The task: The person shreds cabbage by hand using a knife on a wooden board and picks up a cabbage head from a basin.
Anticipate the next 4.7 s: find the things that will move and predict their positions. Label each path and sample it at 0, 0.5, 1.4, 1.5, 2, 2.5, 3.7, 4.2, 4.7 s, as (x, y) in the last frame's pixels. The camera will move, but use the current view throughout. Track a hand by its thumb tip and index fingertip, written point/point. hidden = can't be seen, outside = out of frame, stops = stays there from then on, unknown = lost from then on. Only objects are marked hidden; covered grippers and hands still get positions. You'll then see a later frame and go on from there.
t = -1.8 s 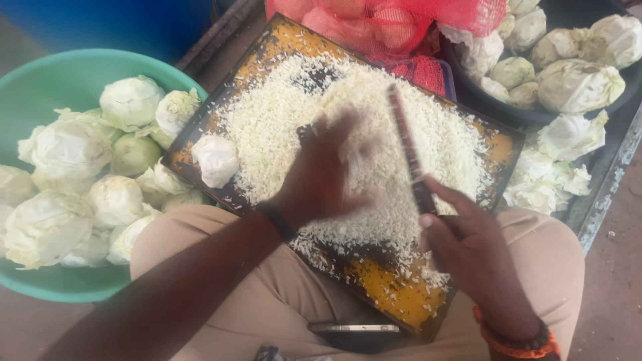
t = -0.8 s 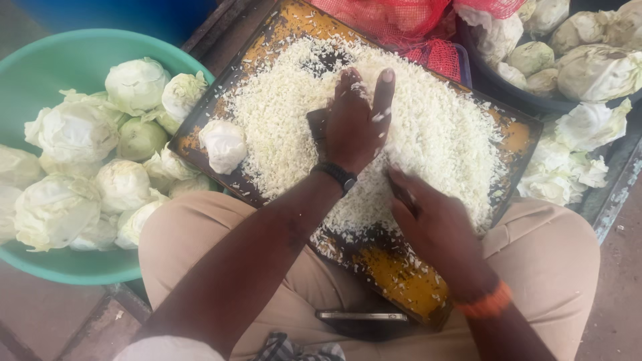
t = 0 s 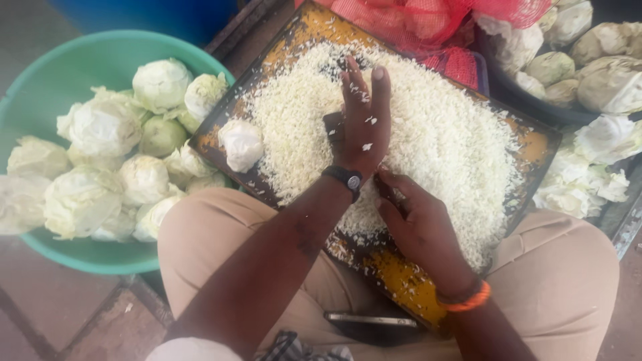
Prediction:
long knife with dark handle: (381, 182) (444, 169) (396, 174) (390, 173) (374, 178) (440, 171) (375, 186) (500, 170) (485, 167)
pile of shredded cabbage: (403, 150) (398, 146) (400, 146) (398, 146) (394, 149) (392, 148) (398, 154) (402, 172) (398, 137)
left hand: (381, 74)/(346, 61) (397, 51)/(379, 76) (397, 65)/(363, 65) (393, 66)/(360, 69) (372, 58)/(358, 44) (391, 62)/(373, 85) (378, 66)/(367, 49) (419, 114)/(443, 103) (430, 213)/(428, 212)
right hand: (378, 198)/(379, 165) (439, 214)/(449, 179) (397, 206)/(400, 168) (392, 203)/(395, 165) (373, 196)/(373, 160) (439, 212)/(448, 181) (375, 205)/(375, 171) (499, 222)/(512, 181) (481, 216)/(494, 175)

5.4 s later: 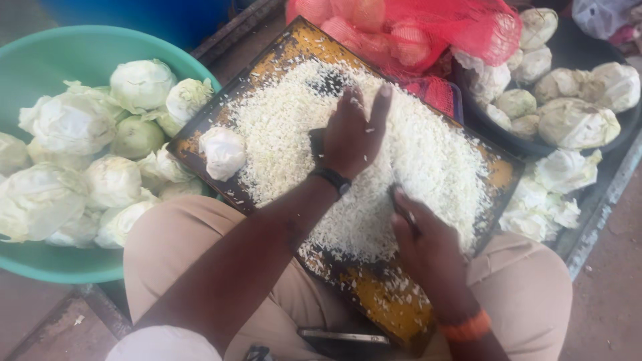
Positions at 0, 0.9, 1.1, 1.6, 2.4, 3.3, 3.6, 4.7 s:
long knife with dark handle: (395, 189) (372, 187) (363, 182) (425, 185) (384, 178) (417, 184) (456, 194) (452, 193)
pile of shredded cabbage: (386, 162) (386, 163) (384, 162) (372, 166) (368, 157) (371, 160) (377, 167) (357, 185)
left hand: (389, 90)/(354, 85) (358, 81)/(328, 78) (373, 80)/(372, 66) (389, 79)/(385, 76) (369, 79)/(342, 75) (380, 189)/(371, 140) (402, 205)/(413, 170) (363, 168)/(356, 110)
right hand: (392, 214)/(397, 188) (388, 231)/(386, 201) (373, 214)/(371, 190) (417, 226)/(428, 201) (393, 221)/(398, 192) (416, 246)/(420, 208) (448, 244)/(461, 214) (448, 247)/(459, 218)

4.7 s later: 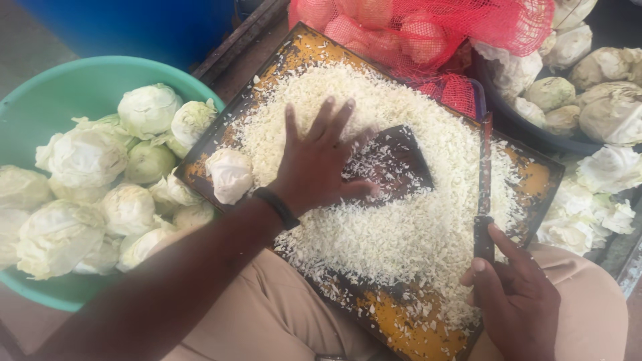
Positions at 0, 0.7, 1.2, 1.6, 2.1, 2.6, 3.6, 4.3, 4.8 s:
long knife with dark handle: (483, 206) (401, 188) (445, 219) (389, 230) (415, 227) (420, 228) (416, 246) (402, 210) (396, 239)
small white cabbage piece: (230, 174) (230, 174) (233, 169) (352, 157) (383, 174) (379, 174) (375, 185) (369, 183) (364, 184)
left hand: (380, 180)/(372, 117) (288, 109)/(266, 57) (241, 195)/(232, 149) (355, 201)/(347, 164) (366, 191)/(370, 139) (355, 168)/(369, 143) (375, 150)/(374, 150) (371, 149)/(369, 147) (361, 158)/(365, 149)
right hand: (478, 266)/(493, 233) (403, 242)/(409, 207) (425, 279)/(445, 244) (393, 283)/(406, 244) (421, 289)/(432, 235) (427, 293)/(442, 249) (430, 306)/(434, 267) (416, 278)/(416, 237) (414, 303)/(412, 258)

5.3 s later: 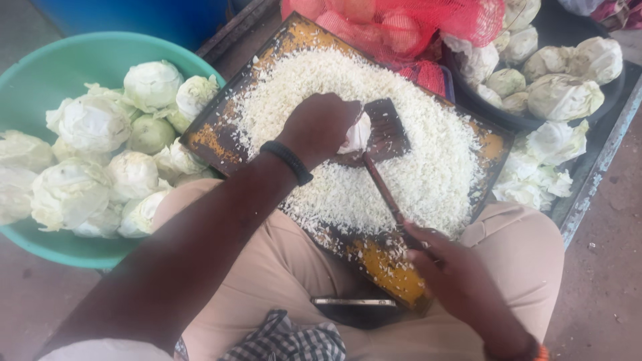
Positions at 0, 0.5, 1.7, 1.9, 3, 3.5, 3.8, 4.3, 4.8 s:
long knife with dark handle: (386, 195) (394, 190) (372, 187) (391, 182) (371, 173) (373, 188) (373, 175) (369, 173) (366, 173)
left hand: (347, 127)/(348, 120) (348, 138)/(351, 118) (343, 126)/(343, 123) (342, 126)/(342, 125) (341, 122)/(335, 123) (335, 125)/(329, 128) (334, 125)/(329, 129) (332, 126)/(329, 130) (332, 125)/(322, 130)
right hand: (405, 246)/(404, 211) (408, 247)/(408, 215) (388, 235)/(387, 204) (403, 239)/(402, 206) (389, 228)/(385, 196) (395, 240)/(391, 208) (395, 225)/(391, 192) (391, 221)/(384, 191) (386, 226)/(378, 196)

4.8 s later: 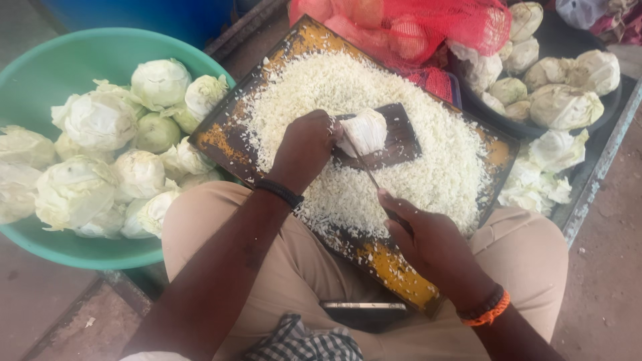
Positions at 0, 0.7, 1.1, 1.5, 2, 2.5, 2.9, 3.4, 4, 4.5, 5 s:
long knife with dark handle: (372, 178) (383, 208) (410, 200) (403, 193) (386, 175) (390, 187) (410, 174) (399, 188) (397, 183) (401, 175) (402, 177)
small white cabbage piece: (362, 132) (358, 135) (372, 143) (371, 150) (379, 150) (375, 147) (374, 149) (369, 163) (366, 165) (368, 163) (367, 157)
left hand: (338, 131)/(328, 136) (332, 141)/(328, 138) (364, 159)/(378, 128) (358, 166)/(354, 136) (365, 167)/(359, 133) (361, 167)/(357, 131) (372, 175)/(370, 125) (379, 150)/(378, 136) (377, 137)/(378, 130) (367, 164)/(377, 135) (368, 166)/(372, 133)
right hand: (392, 230)/(384, 201) (409, 265)/(403, 230) (415, 237)/(414, 207) (405, 228)/(403, 203) (380, 198)/(384, 177) (393, 230)/(395, 201) (407, 226)/(419, 193) (399, 220)/(404, 188) (406, 214)/(407, 185) (408, 212)/(409, 182) (408, 209)/(407, 179)

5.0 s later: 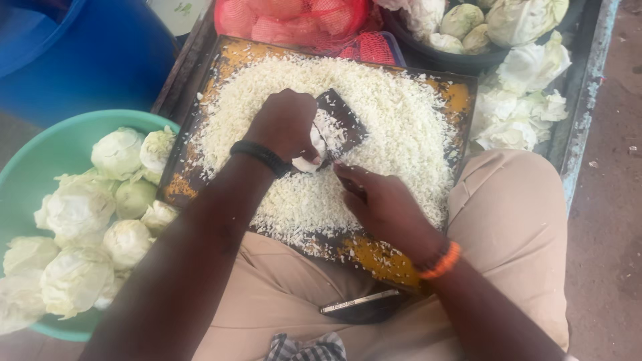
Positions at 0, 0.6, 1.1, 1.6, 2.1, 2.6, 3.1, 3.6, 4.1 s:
long knife with dark handle: (336, 163) (343, 160) (333, 164) (331, 162) (342, 171) (339, 164) (326, 168) (326, 171) (356, 151)
left hand: (316, 157)/(307, 122) (314, 154)/(304, 120) (315, 159)/(303, 125) (303, 131)/(300, 119) (306, 140)/(297, 120) (304, 147)/(292, 122) (306, 146)/(293, 122) (311, 140)/(296, 122) (317, 148)/(308, 131)
right hand: (351, 195)/(343, 163) (359, 201)/(351, 170) (345, 198)/(339, 169) (341, 199)/(335, 166) (354, 209)/(346, 176) (354, 204)/(344, 171) (338, 199)/(331, 170) (332, 199)/(328, 167) (363, 190)/(362, 155)

